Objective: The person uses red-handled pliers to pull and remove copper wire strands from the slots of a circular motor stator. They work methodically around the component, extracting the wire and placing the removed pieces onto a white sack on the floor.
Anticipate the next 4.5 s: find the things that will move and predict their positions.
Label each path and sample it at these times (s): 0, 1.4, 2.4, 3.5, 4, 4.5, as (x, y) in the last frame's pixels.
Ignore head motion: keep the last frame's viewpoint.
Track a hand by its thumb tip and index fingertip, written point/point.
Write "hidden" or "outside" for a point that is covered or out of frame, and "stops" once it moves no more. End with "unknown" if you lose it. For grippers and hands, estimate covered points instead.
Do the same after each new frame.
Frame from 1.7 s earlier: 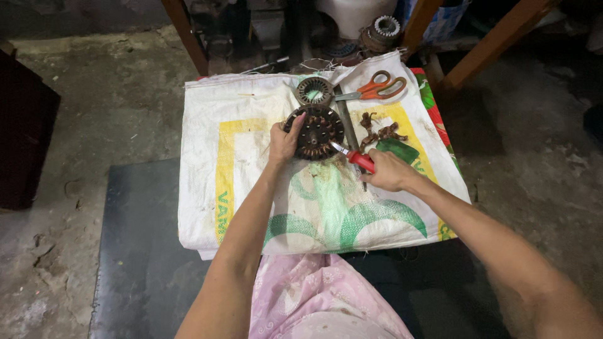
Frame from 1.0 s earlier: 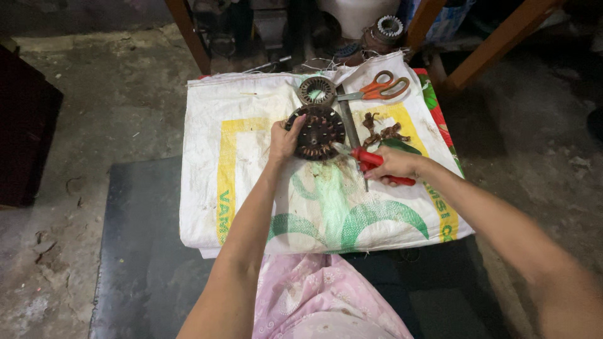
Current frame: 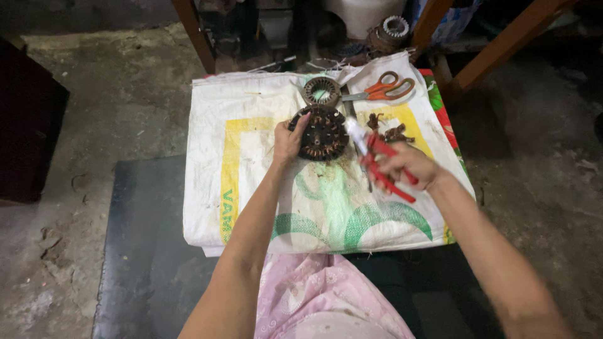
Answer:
red-handled pliers: (379, 158) (354, 164) (361, 163) (374, 156) (363, 164) (362, 166)
right hand: (381, 171)/(363, 162) (367, 184)/(374, 185) (361, 179)/(373, 165) (388, 174)/(377, 169) (376, 183)/(374, 177) (375, 183)/(379, 177)

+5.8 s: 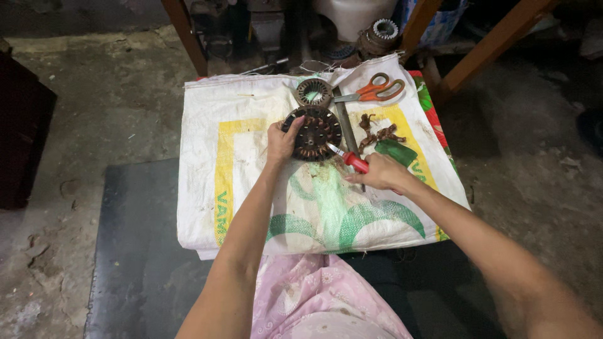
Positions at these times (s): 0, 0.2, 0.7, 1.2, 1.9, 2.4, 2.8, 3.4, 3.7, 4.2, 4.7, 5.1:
red-handled pliers: (356, 162) (357, 163) (359, 164) (368, 158) (358, 165) (356, 165) (357, 164) (355, 164) (355, 165) (358, 166) (358, 165) (368, 164)
right hand: (347, 181)/(372, 174) (348, 184)/(370, 177) (353, 188)/(367, 179) (373, 177)/(370, 172) (366, 181)/(368, 157) (371, 180)/(374, 178) (366, 180)/(372, 179) (364, 182)/(369, 181) (342, 182)/(368, 160) (346, 188)/(374, 182) (349, 185)/(376, 179) (359, 181)/(367, 180)

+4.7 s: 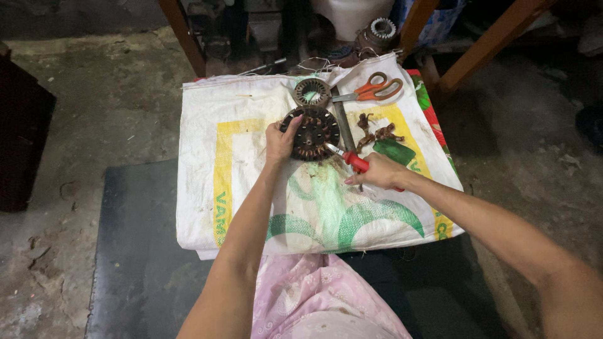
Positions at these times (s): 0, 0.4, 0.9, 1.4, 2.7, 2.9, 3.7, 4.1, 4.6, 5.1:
red-handled pliers: (358, 163) (368, 162) (372, 157) (360, 165) (357, 163) (357, 163) (358, 161) (361, 162) (360, 163) (365, 166)
right hand: (349, 184)/(376, 177) (359, 180)/(367, 178) (371, 173)/(372, 172) (368, 181)/(367, 173) (366, 182)/(369, 183) (365, 180)/(371, 182) (353, 175)/(369, 165) (357, 186)/(369, 183) (353, 185)/(364, 179) (357, 188)/(365, 182)

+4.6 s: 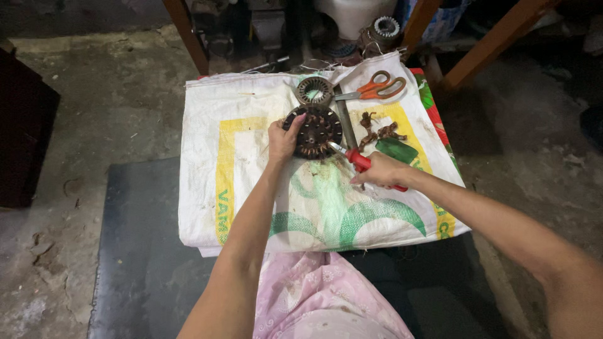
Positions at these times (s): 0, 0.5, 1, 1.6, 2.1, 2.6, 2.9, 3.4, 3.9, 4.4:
red-handled pliers: (361, 162) (366, 164) (373, 162) (373, 176) (360, 143) (360, 140) (359, 136) (356, 144) (347, 150) (350, 151)
right hand: (354, 184)/(365, 178) (358, 186)/(366, 181) (369, 173)/(374, 180) (367, 179)/(364, 185) (348, 145)/(352, 133) (356, 125)/(361, 131) (360, 122)/(365, 128) (348, 140)/(349, 136) (339, 148)/(343, 138) (335, 156)/(336, 149)

